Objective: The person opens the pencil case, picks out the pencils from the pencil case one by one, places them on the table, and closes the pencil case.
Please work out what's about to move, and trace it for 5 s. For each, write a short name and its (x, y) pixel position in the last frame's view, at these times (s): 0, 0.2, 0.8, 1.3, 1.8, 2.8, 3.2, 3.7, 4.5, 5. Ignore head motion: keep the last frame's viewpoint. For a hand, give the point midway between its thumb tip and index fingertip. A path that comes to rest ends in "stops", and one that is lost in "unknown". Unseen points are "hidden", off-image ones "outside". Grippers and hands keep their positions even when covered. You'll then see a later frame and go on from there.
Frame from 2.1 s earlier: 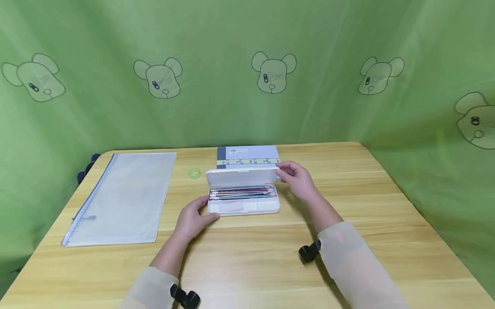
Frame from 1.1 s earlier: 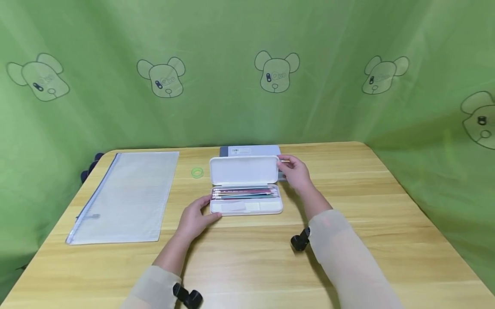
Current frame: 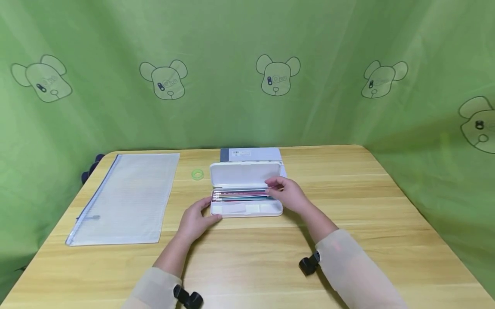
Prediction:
red striped pencil: (245, 194) (245, 194) (245, 194) (246, 194) (247, 192) (266, 187) (307, 191) (333, 192) stops
right hand: (278, 187) (273, 191) (270, 194) (270, 195) (269, 194) (289, 189) (326, 193) (351, 194) (348, 194) (342, 187)

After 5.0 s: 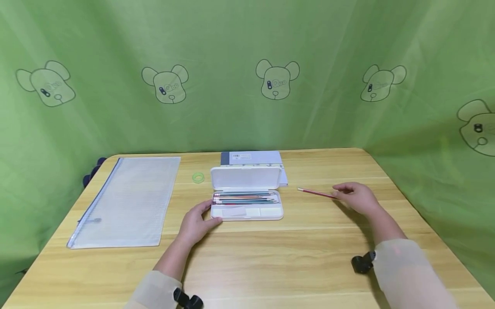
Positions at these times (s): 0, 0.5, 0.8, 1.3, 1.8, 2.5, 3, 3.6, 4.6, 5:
dark striped pencil: hidden hidden hidden hidden (242, 198) (241, 199) (243, 198) (275, 197) (327, 201) (328, 202)
right hand: (343, 190) (315, 190) (297, 193) (278, 198) (275, 199) (276, 197) (279, 197) (310, 197) (361, 203) (360, 203)

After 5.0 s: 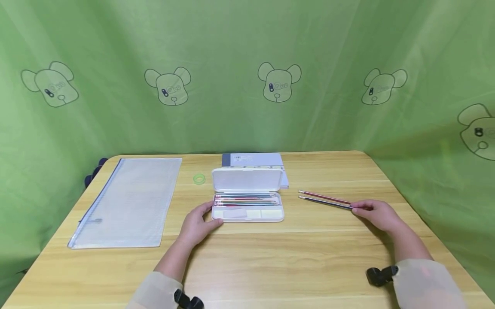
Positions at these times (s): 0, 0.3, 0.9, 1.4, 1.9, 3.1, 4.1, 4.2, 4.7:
yellow pencil: hidden hidden hidden hidden hidden (245, 201) (243, 201) (244, 199) (256, 196)
right hand: (360, 206) (360, 207) (360, 206) (351, 199) (316, 195) (278, 200) (277, 200) (277, 199) (292, 197)

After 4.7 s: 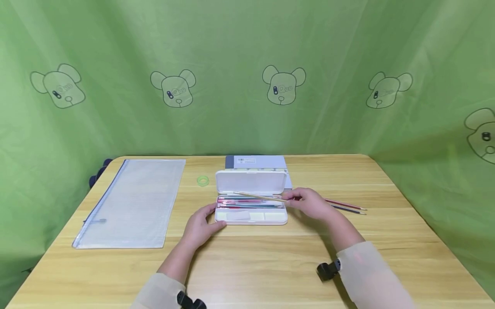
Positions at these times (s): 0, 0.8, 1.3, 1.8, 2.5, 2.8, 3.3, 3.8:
yellow pencil: (264, 198) (318, 202) (335, 209) stops
right hand: (296, 200) (346, 206) (363, 212) (367, 214) (365, 215) (362, 212) (339, 204) (307, 200)

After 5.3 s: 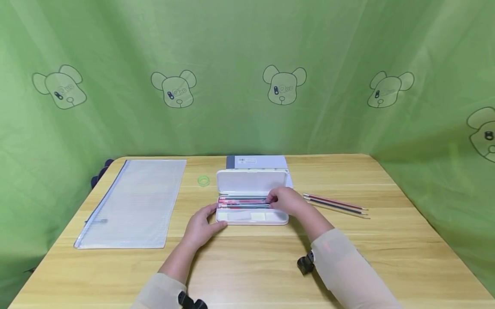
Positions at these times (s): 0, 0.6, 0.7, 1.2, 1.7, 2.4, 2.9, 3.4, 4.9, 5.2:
navy pencil with white markings: (251, 202) (251, 202) (251, 202) (256, 200) (285, 198) (328, 206) (337, 213) (339, 215) (346, 219) (346, 219)
right hand: (281, 204) (280, 203) (280, 203) (288, 201) (313, 201) (355, 210) (365, 216) (366, 220) (336, 208) (318, 203)

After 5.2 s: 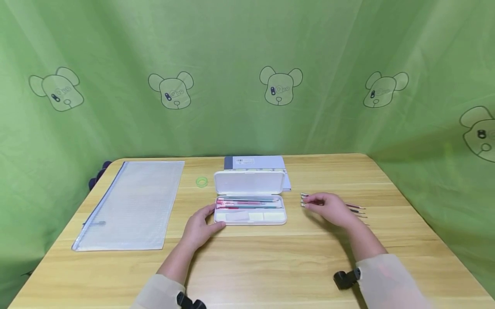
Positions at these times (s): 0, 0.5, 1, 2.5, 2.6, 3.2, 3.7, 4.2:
teal pencil: (249, 198) (249, 198) (249, 198) (249, 199) (250, 199) (255, 197) (275, 198) (307, 205)
right hand: (316, 203) (291, 199) (280, 200) (277, 201) (277, 201) (284, 201) (305, 202) (337, 211)

